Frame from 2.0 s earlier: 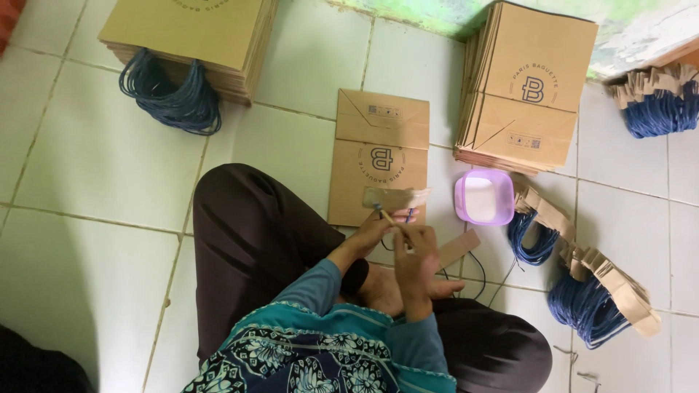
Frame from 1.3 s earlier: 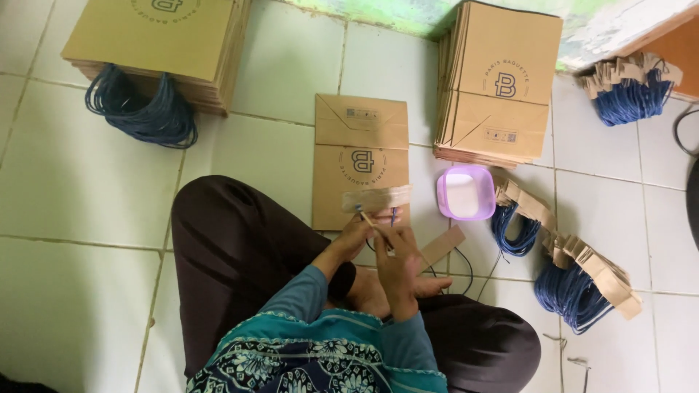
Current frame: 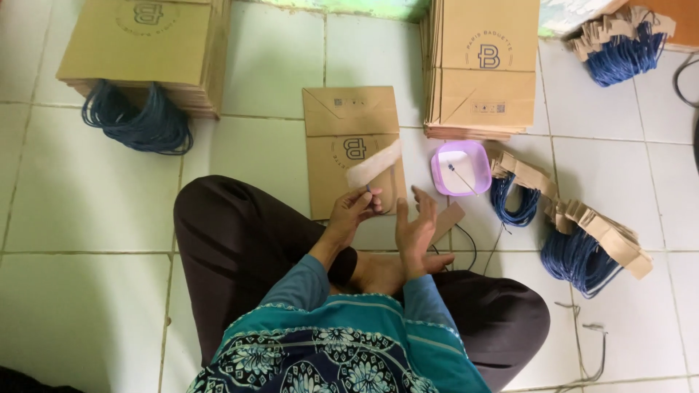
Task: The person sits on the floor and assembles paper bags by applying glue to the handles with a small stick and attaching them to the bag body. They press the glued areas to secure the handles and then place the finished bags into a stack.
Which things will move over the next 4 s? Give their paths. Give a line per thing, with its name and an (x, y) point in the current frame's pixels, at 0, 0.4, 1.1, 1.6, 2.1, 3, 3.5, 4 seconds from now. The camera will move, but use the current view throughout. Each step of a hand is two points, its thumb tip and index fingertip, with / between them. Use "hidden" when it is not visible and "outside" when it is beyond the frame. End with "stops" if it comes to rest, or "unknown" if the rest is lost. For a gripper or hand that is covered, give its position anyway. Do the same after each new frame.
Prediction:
flat brown paper bag: (353, 151) (353, 151) (355, 143) stops
blue cord handle with paper strip: (374, 169) (373, 184) (432, 180) (364, 218) (378, 208) (368, 218) stops
left hand: (371, 194)/(378, 189) (382, 210)/(386, 198) (352, 202)/(348, 199) (357, 183)/(357, 186) (358, 182)/(357, 185) (360, 194)/(357, 193) stops
right hand: (402, 200)/(414, 189) (392, 203)/(393, 204) (452, 206)/(463, 205) (391, 232)/(394, 228) (409, 220)/(412, 219) (388, 216)/(391, 213) stops

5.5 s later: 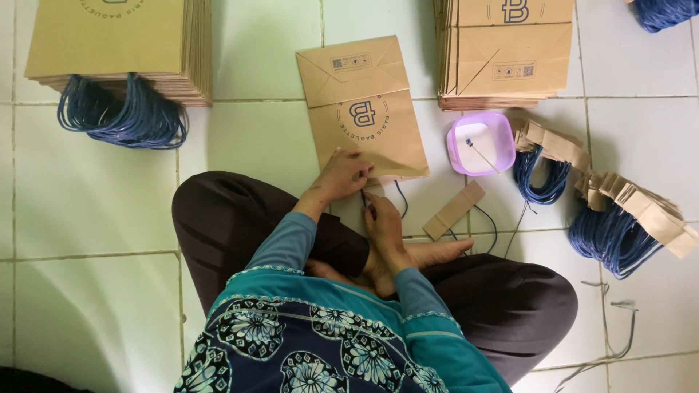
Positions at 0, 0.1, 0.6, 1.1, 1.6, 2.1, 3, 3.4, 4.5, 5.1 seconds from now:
blue cord handle with paper strip: (388, 196) (388, 196) (380, 200) (379, 200) (379, 200) (377, 201) stops
left hand: (365, 178)/(364, 179) (366, 179)/(364, 178) (366, 179)/(364, 179) (365, 179)/(364, 178) (366, 179)/(365, 178) (364, 176)/(372, 153) (373, 154)/(376, 128) (374, 154)/(382, 130) (376, 177)/(376, 149) (375, 154)/(374, 127)
right hand: (365, 209)/(365, 193) (364, 209)/(365, 193) (397, 191)/(403, 185) (398, 190)/(399, 185) (399, 190)/(398, 186) (363, 185)/(376, 164) (370, 181)/(378, 159) (370, 169)/(380, 146) (374, 179)/(384, 155) (376, 158)/(382, 134)

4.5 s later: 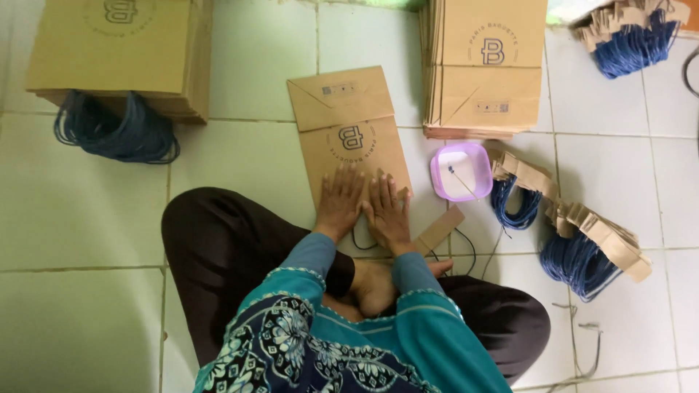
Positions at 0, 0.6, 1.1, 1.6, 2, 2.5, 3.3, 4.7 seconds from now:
blue cord handle with paper strip: (442, 234) (442, 234) (442, 234) (442, 234) (442, 234) (442, 234) (431, 236) (361, 223)
left hand: (364, 201)/(364, 174) (364, 179)/(364, 154) (364, 179)/(364, 155) (365, 179)/(362, 156) (359, 182)/(353, 159) (358, 182)/(355, 158) (366, 206)/(364, 176) (364, 217)/(382, 213)
right hand: (362, 203)/(372, 180) (364, 183)/(370, 160) (370, 161)/(376, 137) (366, 181)/(377, 159) (365, 184)/(376, 160) (361, 190)/(369, 166) (459, 243)/(463, 230) (468, 189)/(470, 190)

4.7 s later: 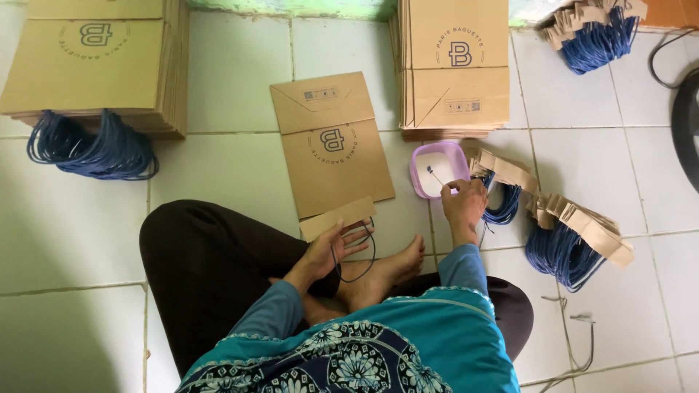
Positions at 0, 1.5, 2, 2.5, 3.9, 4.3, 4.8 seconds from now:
small blue-tipped glue stick: (439, 181) (384, 213) (383, 213) (368, 218) (364, 224) (383, 218) (386, 221)
left hand: (343, 218)/(361, 213) (352, 226)/(361, 208) (354, 227)/(362, 208) (354, 224)/(366, 212) (353, 228)/(362, 209) stops
right hand: (447, 188)/(450, 188) (392, 227)/(395, 226) (393, 227)/(395, 226) (382, 230)/(384, 228) (372, 241)/(373, 238) (394, 234)/(393, 232) (396, 236)/(397, 234)

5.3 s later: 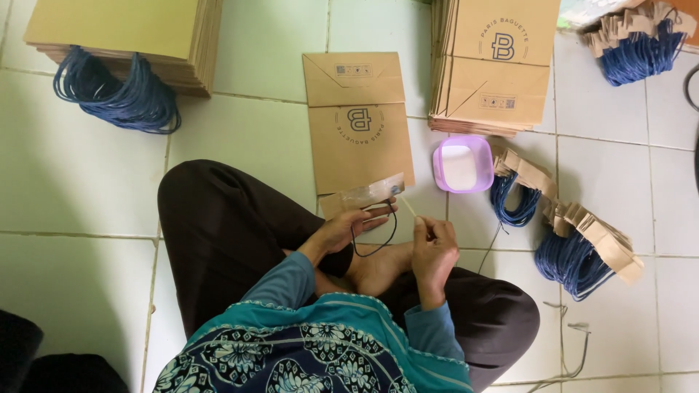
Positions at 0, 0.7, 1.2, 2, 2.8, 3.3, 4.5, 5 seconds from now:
small blue-tipped glue stick: (407, 205) (411, 205) (414, 205) (394, 208) (404, 206) (409, 206) (459, 180) (451, 184)
right hand: (419, 220)/(419, 220) (421, 222)/(421, 221) (422, 221)/(423, 219) (405, 223)/(406, 219) (413, 223)/(413, 219) (417, 223)/(417, 219) (466, 186)/(466, 184) (458, 190)/(460, 189)

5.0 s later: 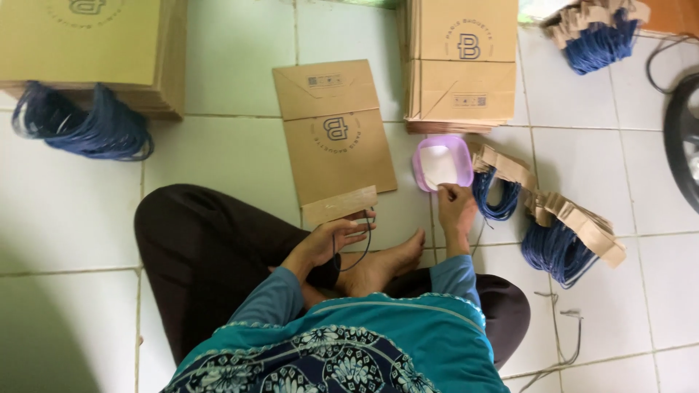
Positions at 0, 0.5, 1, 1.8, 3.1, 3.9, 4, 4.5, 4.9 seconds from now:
small blue-tipped glue stick: (433, 182) (359, 211) (340, 217) (342, 218) (350, 216) (330, 217) (337, 212) (336, 222) (352, 213)
left hand: (357, 224)/(368, 206) (359, 220)/(371, 206) (366, 221)/(376, 212) (362, 220)/(372, 214) (365, 224)/(371, 215) (366, 223)/(373, 218) (365, 222)/(373, 217) (364, 229)/(371, 226) (355, 224)/(366, 192)
right hand: (440, 188)/(442, 187) (378, 219)/(379, 217) (353, 223)/(356, 220) (361, 225)/(359, 223) (370, 222)/(368, 219) (351, 218)/(350, 217) (354, 217)/(353, 215) (354, 226)/(354, 227) (368, 223)/(365, 218)

